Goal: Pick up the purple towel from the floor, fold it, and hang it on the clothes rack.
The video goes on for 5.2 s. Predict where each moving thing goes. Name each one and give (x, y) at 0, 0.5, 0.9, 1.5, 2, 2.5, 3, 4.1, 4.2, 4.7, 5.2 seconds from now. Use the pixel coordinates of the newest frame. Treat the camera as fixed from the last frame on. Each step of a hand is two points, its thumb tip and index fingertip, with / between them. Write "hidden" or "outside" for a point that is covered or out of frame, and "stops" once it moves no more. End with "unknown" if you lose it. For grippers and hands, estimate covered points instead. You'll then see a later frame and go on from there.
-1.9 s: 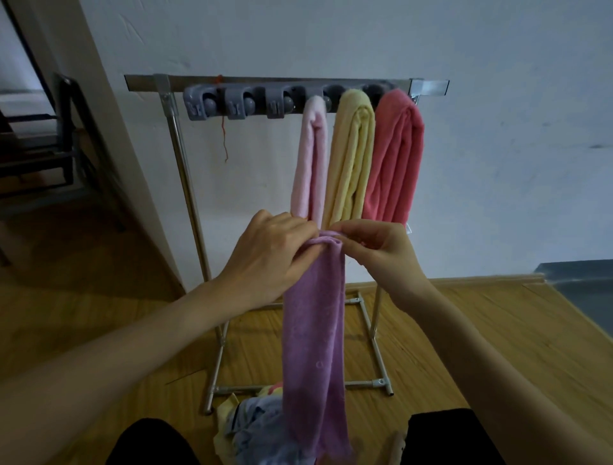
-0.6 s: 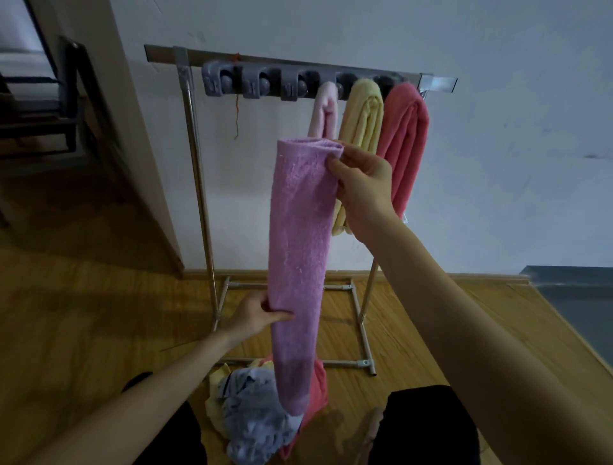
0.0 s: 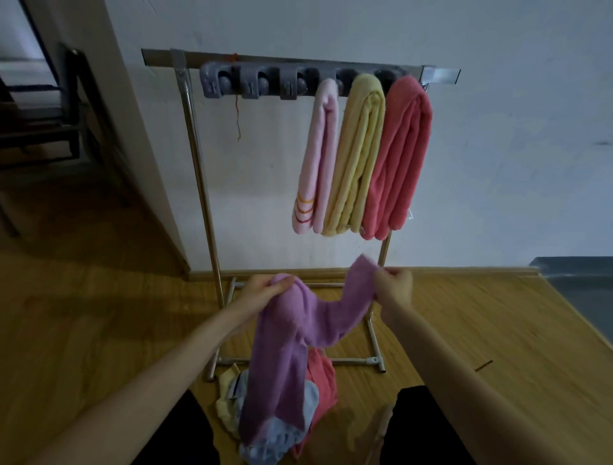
purple towel: (295, 321) (436, 190) (373, 208) (335, 159) (333, 46) (328, 44) (322, 82) (331, 143) (334, 145) (314, 149) (318, 151)
left hand: (293, 279)/(297, 285) (343, 217)/(328, 236) (315, 226)/(297, 236) (286, 193)/(305, 193) (290, 69)/(315, 40) (296, 78)/(311, 68) (302, 127)/(318, 95) (314, 187)/(310, 182) (326, 185)/(317, 176) (285, 170)/(277, 166) (288, 175)/(280, 166)
right hand: (374, 275)/(375, 276) (342, 264)/(331, 259) (334, 261)/(324, 260) (372, 171)/(349, 180) (353, 63)/(356, 47) (357, 96)/(351, 68) (347, 129)/(342, 113) (346, 173)/(349, 174) (346, 173)/(349, 176) (315, 185)/(319, 184) (336, 188)/(339, 181)

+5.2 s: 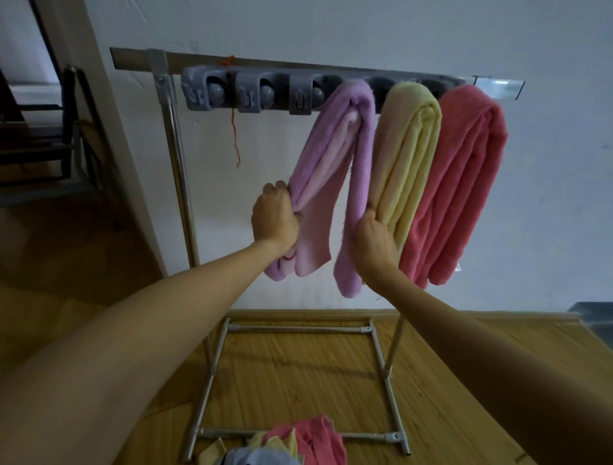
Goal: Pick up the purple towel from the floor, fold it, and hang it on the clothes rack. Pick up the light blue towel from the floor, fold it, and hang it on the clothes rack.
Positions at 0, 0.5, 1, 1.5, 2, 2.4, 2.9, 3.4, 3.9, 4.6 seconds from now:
purple towel: (356, 187) (346, 245) hidden hidden hidden (375, 285) stops
plain light blue towel: (263, 457) (263, 457) (263, 457) outside outside outside outside outside outside outside
left hand: (296, 210)/(285, 198) (311, 306)/(300, 290) outside/(249, 461) outside outside (264, 419)/(258, 436) (260, 369)/(263, 377) outside outside/(282, 452) (201, 402)/(215, 407)
right hand: (360, 229)/(364, 220) (337, 301)/(343, 291) outside/(305, 458) outside (307, 450)/(304, 458) (320, 430)/(321, 443) (348, 387)/(337, 392) (346, 331)/(319, 337) (345, 329)/(319, 329) (335, 462)/(328, 434)

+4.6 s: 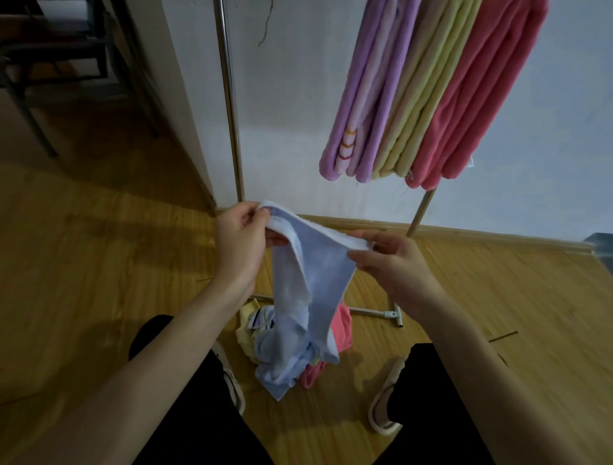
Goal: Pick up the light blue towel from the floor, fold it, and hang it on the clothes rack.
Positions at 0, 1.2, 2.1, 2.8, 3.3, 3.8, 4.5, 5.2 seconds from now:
plain light blue towel: (308, 283) (283, 274) (308, 224) (315, 251) (311, 265) (321, 261) (327, 250) (328, 222)
left hand: (264, 208)/(274, 209) (246, 186)/(263, 189) (237, 82)/(244, 87) (295, 184)/(340, 187) (306, 200)/(313, 204) (338, 158)/(322, 170) (359, 124)/(344, 128) (331, 132)/(309, 36)
right hand: (348, 254)/(345, 239) (301, 284)/(306, 283) (384, 121)/(394, 118) (363, 127)/(349, 122) (357, 139)/(343, 131) (352, 138)/(349, 135) (375, 122)/(358, 107) (370, 78)/(354, 59)

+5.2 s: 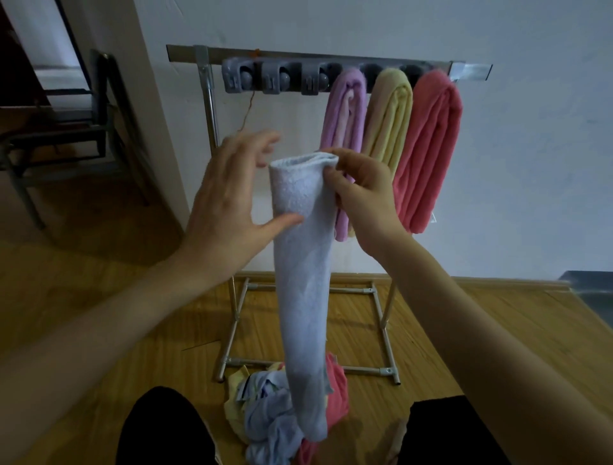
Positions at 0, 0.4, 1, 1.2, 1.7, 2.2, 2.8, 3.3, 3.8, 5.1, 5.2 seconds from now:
plain light blue towel: (303, 288) (299, 280) (294, 317) (294, 300) (292, 299) (310, 287) (302, 204) (306, 75) (299, 147) (306, 161) (307, 158)
left hand: (300, 213)/(278, 147) (300, 318)/(294, 305) (297, 288)/(296, 299) (316, 258)/(307, 275) (325, 263)/(310, 278) (289, 273)/(293, 258) (273, 208)/(290, 204) (266, 97)/(284, 56) (282, 63)/(292, 39) (293, 210)/(286, 199) (293, 211)/(287, 208)
right hand: (329, 170)/(315, 157) (325, 165)/(315, 152) (389, 259)/(391, 253) (359, 318)/(361, 314) (322, 305)/(308, 298) (350, 273)/(357, 271) (342, 184)/(314, 190) (339, 80)/(331, 81) (326, 95)/(327, 80) (307, 172)/(321, 170) (305, 177)/(317, 182)

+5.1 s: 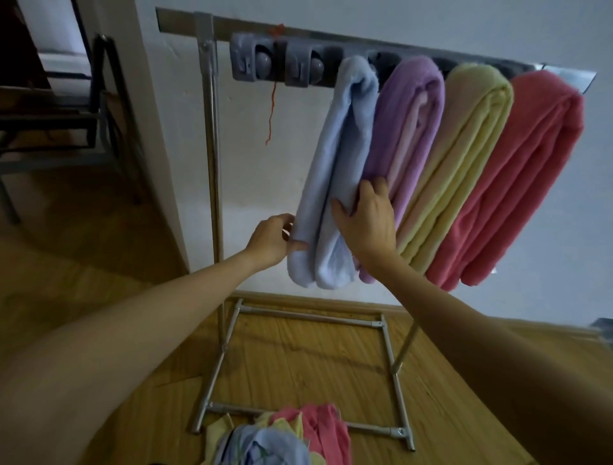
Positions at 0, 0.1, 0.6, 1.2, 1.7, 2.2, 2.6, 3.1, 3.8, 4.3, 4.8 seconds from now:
plain light blue towel: (332, 177) (331, 175) (310, 163) (316, 238) hidden hidden hidden hidden (388, 330) stops
striped light blue towel: (266, 448) (266, 448) (266, 448) (266, 448) (266, 448) (266, 448) (256, 454) (267, 457) outside outside outside
left hand: (311, 243)/(301, 225) (310, 242)/(302, 238) (250, 216)/(243, 217) (297, 289)/(290, 289) (241, 432)/(239, 429) (228, 446)/(222, 448) (228, 440)/(228, 436) (252, 410)/(256, 417) (315, 426)/(311, 419) outside (269, 446)/outside
right hand: (337, 196)/(355, 194) (333, 203)/(348, 209) (301, 222)/(307, 209) (322, 272)/(329, 263) (304, 436)/(302, 421) (264, 449)/(256, 421) (245, 464)/(246, 434) (270, 420)/(274, 435) (336, 428)/(343, 449) (376, 412)/(378, 440) (406, 437)/(412, 446)

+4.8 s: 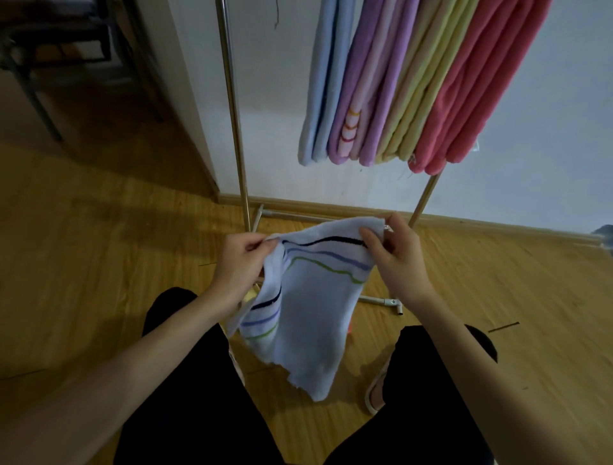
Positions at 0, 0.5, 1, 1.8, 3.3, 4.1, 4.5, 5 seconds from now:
striped light blue towel: (311, 302) (285, 285) (279, 287) (299, 267) (307, 263) (316, 251) (321, 238) (329, 217)
left hand: (278, 238)/(273, 253) (259, 214)/(268, 211) (264, 209)/(271, 206) (252, 165)/(245, 168) (292, 216)/(292, 213) (344, 147)/(336, 151) (344, 127)/(326, 139) (348, 116)/(339, 76)
right hand: (365, 229)/(369, 235) (345, 259)/(348, 256) (309, 304)/(296, 300) (368, 201)/(375, 204) (343, 165)/(340, 163) (347, 139)/(348, 139) (360, 123)/(348, 126) (368, 110)/(365, 100)

